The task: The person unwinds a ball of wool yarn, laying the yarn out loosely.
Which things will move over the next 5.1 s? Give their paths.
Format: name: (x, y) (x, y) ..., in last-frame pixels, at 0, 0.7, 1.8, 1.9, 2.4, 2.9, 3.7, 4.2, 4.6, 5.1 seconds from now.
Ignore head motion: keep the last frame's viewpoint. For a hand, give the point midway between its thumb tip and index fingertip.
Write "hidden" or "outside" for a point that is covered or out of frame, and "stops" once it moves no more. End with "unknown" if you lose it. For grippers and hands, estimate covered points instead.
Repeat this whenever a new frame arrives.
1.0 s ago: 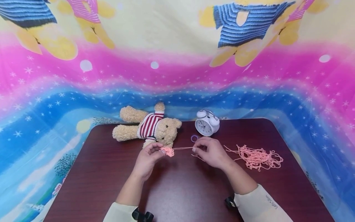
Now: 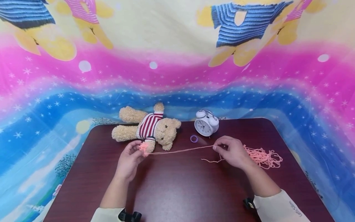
pink wool yarn: (144, 148) (126, 148) (89, 151) (85, 151) (69, 156) (84, 155) (110, 150) (129, 148) (140, 146) (151, 146)
left hand: (141, 147) (123, 145) (87, 148) (83, 149) (68, 154) (83, 154) (109, 150) (126, 148) (137, 146) (150, 144)
right hand: (211, 146) (233, 148) (274, 147) (277, 147) (285, 150) (274, 156) (265, 148) (241, 143) (221, 144) (200, 148)

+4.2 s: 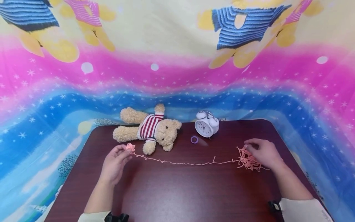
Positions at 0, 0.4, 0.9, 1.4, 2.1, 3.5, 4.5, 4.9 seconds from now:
pink wool yarn: (130, 148) (141, 146) (152, 146) (166, 151) (167, 150) (137, 151) (116, 153) (108, 154)
left hand: (127, 148) (138, 147) (151, 144) (165, 149) (166, 149) (137, 148) (116, 150) (107, 151)
right hand: (241, 144) (222, 145) (201, 149) (178, 154) (176, 155) (221, 150) (257, 149) (268, 149)

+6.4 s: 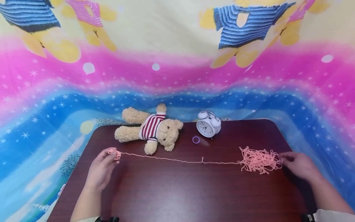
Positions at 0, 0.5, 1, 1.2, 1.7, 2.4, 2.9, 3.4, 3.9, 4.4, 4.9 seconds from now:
pink wool yarn: (115, 154) (127, 152) (137, 150) (143, 149) (160, 150) (176, 154) (171, 152) (161, 149) (153, 150) (141, 149) (134, 149)
left hand: (114, 151) (126, 149) (137, 147) (142, 148) (159, 150) (174, 153) (170, 150) (158, 147) (150, 148) (137, 147) (128, 147)
right hand: (276, 157) (262, 149) (236, 144) (226, 145) (202, 148) (181, 156) (186, 156) (199, 155) (214, 152) (231, 150) (248, 152)

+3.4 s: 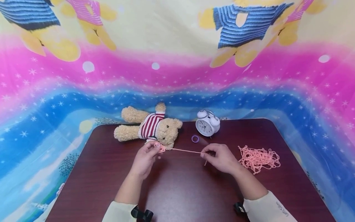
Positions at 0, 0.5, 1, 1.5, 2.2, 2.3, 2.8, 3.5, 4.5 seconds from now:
pink wool yarn: (160, 148) (152, 149) (140, 148) (133, 147) (122, 149) (119, 150) (101, 153) (133, 148) hidden
left hand: (158, 146) (150, 147) (136, 146) (127, 146) (109, 149) (105, 149) (90, 152) (121, 143) unknown
right hand: (198, 154) (213, 151) (230, 149) (247, 151) (272, 150) (275, 150) (287, 151) (296, 150) unknown

